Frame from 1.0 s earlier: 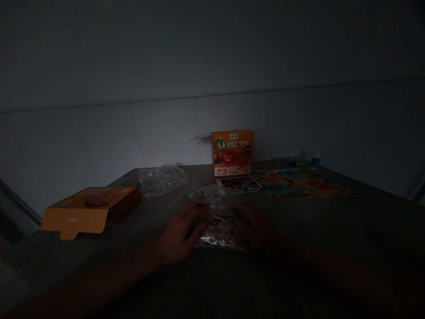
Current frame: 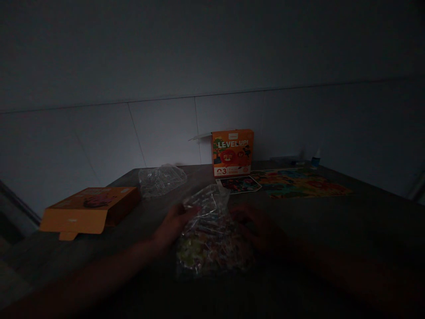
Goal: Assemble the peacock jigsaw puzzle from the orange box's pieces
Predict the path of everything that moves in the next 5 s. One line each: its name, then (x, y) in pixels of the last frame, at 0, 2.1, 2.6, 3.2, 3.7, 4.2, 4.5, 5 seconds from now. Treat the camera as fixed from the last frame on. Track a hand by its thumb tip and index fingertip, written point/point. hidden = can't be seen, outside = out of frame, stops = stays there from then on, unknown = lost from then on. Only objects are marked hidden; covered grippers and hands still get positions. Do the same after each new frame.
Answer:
clear bag full of puzzle pieces: (212, 237) (113, 218) stops
empty clear plastic bag: (162, 179) (162, 179) (162, 179) (162, 179) (162, 179) (203, 173) (228, 170) (249, 182)
assembled animal jigsaw puzzle: (299, 183) (300, 184) (301, 181) (302, 185) (329, 248) (299, 252) (298, 254) (273, 273)
left hand: (203, 208)/(205, 209) (191, 213)/(189, 204) (205, 188)/(197, 176) (227, 192)/(229, 187) (221, 187)/(220, 181) unknown
right hand: (240, 224)/(230, 214) (271, 194)/(279, 193) (262, 180)/(261, 175) (263, 183)/(261, 178) (262, 220)/(261, 208) (242, 221)/(239, 214) (242, 217)/(242, 214) (228, 223)/(228, 219)

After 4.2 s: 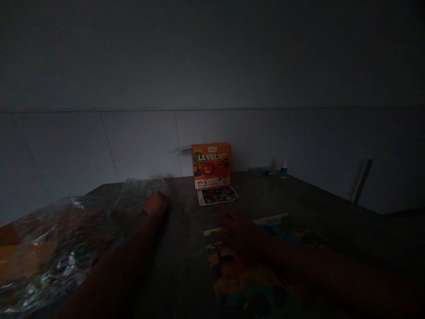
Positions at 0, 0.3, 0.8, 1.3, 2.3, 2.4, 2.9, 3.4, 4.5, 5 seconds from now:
empty clear plastic bag: (178, 188) (206, 183) (227, 194) stops
assembled animal jigsaw puzzle: (272, 262) (272, 264) (250, 289) (248, 293) (236, 291) (237, 295) stops
stack of jigsaw pieces: hidden hidden hidden hidden (184, 234) (185, 231) (183, 225) (188, 227) (194, 235) (201, 235)
right hand: (221, 235)/(219, 227) (221, 231)/(221, 227) (207, 239)/(207, 235) (204, 244)/(209, 235) (203, 239)/(209, 231) (203, 238)/(209, 230) (206, 242)/(209, 233) (206, 239)/(209, 233) (209, 233)/(204, 229) (200, 244)/(198, 232)

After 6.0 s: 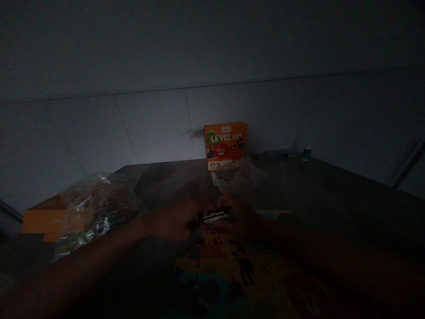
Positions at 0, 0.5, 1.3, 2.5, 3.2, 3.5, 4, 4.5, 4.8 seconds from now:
assembled animal jigsaw puzzle: (252, 266) (252, 266) (252, 266) (252, 266) (235, 272) (226, 275) stops
stack of jigsaw pieces: (216, 215) (218, 212) (226, 202) (221, 205) (221, 196) (219, 207) (216, 219) (219, 205) (221, 202)
left hand: (200, 226)/(219, 220) (209, 223)/(213, 214) (202, 233)/(203, 227) (216, 299)/(241, 251) unknown
right hand: (216, 222)/(217, 210) (216, 217)/(212, 208) (221, 204)/(223, 202) (217, 211)/(213, 201) (219, 202)/(217, 191) (217, 210)/(216, 199) (216, 227)/(214, 211) (217, 214)/(220, 199) (219, 209)/(217, 196)

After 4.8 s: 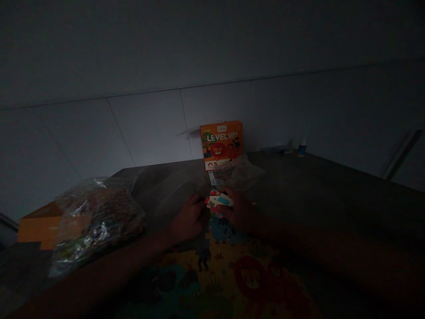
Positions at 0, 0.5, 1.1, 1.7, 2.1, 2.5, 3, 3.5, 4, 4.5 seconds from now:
assembled animal jigsaw puzzle: (222, 271) (222, 271) (222, 271) (222, 271) (222, 271) (222, 271) (222, 271) (222, 271) (222, 271) (232, 287)
stack of jigsaw pieces: (219, 201) (217, 207) (216, 207) (217, 208) (216, 207) (214, 207) (213, 206) (214, 206) (198, 192) (211, 208)
left hand: (208, 213)/(214, 211) (205, 218)/(215, 212) (208, 218)/(212, 213) (210, 227)/(218, 216) (222, 241)/(223, 215) (216, 211)/(209, 212) (211, 210)/(210, 208) (212, 208)/(212, 206) (199, 200)/(197, 187) (206, 216)/(216, 203)
right hand: (217, 208)/(215, 195) (215, 215)/(214, 203) (215, 214)/(216, 203) (217, 217)/(216, 202) (217, 214)/(216, 199) (219, 212)/(217, 204) (220, 215)/(215, 199) (227, 208)/(218, 198) (213, 218)/(219, 209) (210, 243)/(215, 231)

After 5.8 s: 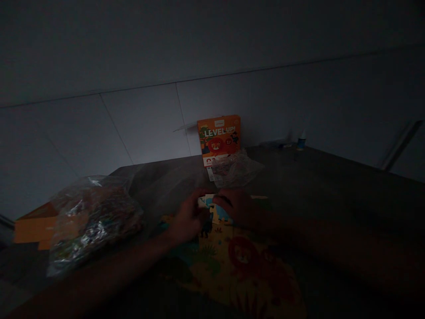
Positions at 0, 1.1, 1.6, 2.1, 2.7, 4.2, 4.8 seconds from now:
stack of jigsaw pieces: (209, 202) (214, 208) (210, 208) (210, 207) (208, 204) (211, 229) (209, 219)
left hand: (210, 210)/(212, 195) (216, 218)/(219, 205) (208, 212)/(211, 205) (211, 208)/(211, 201) (210, 205)/(208, 197) (217, 238)/(225, 218) (213, 225)/(219, 209)

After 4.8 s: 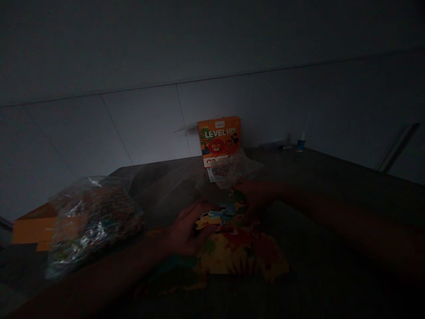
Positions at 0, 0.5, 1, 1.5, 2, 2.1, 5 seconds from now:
stack of jigsaw pieces: (210, 220) (214, 215) (208, 201) (207, 202) (210, 208) (211, 208) (204, 209)
left hand: (214, 227)/(220, 210) (218, 223)/(221, 209) (214, 208)/(212, 200) (214, 209)/(212, 199) (216, 213)/(216, 203) (216, 213)/(216, 203) (207, 208)/(214, 192)
right hand: (246, 225)/(231, 193) (238, 192)/(237, 187) (218, 247)/(212, 228) (222, 243)/(213, 222) (248, 290)/(236, 258) (245, 282)/(230, 251) unknown

